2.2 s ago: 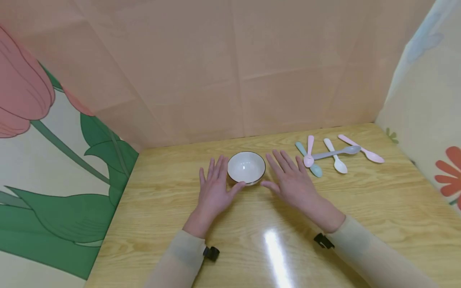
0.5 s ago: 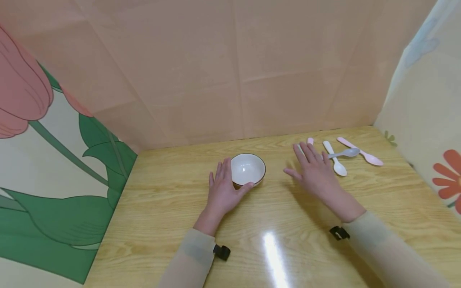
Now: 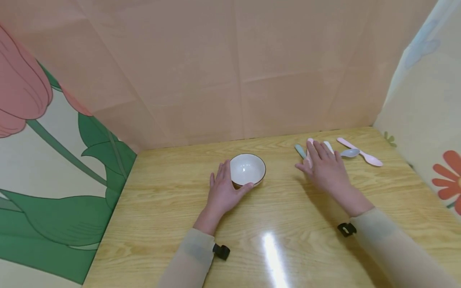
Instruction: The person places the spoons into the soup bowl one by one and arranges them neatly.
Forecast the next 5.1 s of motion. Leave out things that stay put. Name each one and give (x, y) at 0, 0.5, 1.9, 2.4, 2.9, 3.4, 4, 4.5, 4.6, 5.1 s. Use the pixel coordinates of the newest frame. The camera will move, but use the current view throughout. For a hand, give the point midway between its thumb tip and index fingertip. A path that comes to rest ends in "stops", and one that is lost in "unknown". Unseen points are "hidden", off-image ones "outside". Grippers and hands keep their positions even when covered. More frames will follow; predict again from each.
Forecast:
pink plastic spoon: (309, 152) (309, 152) (309, 152) (306, 154) (306, 154) (307, 155) (305, 148) (299, 147) (298, 146) (291, 151)
right hand: (311, 152) (318, 149) (317, 144) (316, 144) (316, 150) (317, 152) (317, 145) (308, 143) (306, 142) (297, 139)

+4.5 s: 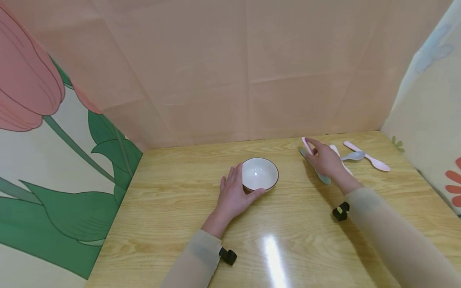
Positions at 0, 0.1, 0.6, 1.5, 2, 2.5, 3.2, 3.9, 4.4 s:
pink plastic spoon: (310, 150) (308, 149) (303, 153) (279, 155) (265, 157) (256, 162) (252, 165) stops
right hand: (315, 145) (313, 144) (304, 141) (280, 141) (267, 144) (260, 150) (257, 153) (257, 157) (258, 157)

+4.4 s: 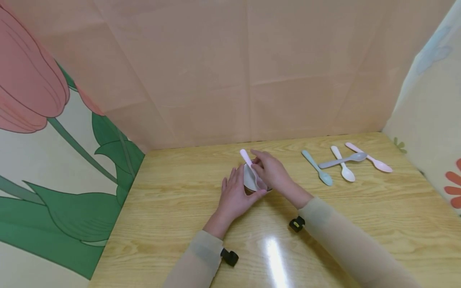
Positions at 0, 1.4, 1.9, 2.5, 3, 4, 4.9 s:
right hand: (259, 158) (295, 147) (313, 144) (321, 150) (321, 156) (318, 161) (317, 161)

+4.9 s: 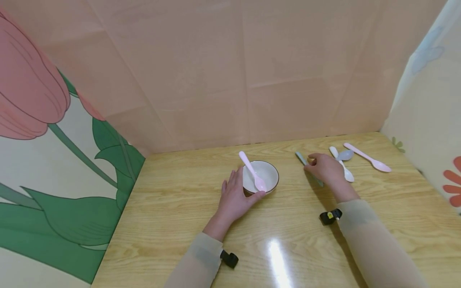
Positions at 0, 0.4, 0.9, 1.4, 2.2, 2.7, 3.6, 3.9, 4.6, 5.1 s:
teal plastic spoon: (309, 168) (309, 168) (306, 165) (301, 162) (283, 158) (271, 158) (259, 167) (258, 167) stops
right hand: (315, 162) (315, 161) (310, 159) (306, 155) (287, 150) (276, 150) (265, 158) stops

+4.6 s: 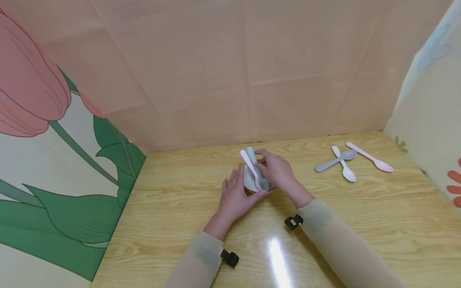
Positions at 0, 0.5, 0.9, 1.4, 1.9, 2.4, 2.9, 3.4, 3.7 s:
right hand: (263, 158) (263, 159) (265, 159) (267, 157) (279, 153) (296, 151) (315, 148) (321, 149) (324, 150)

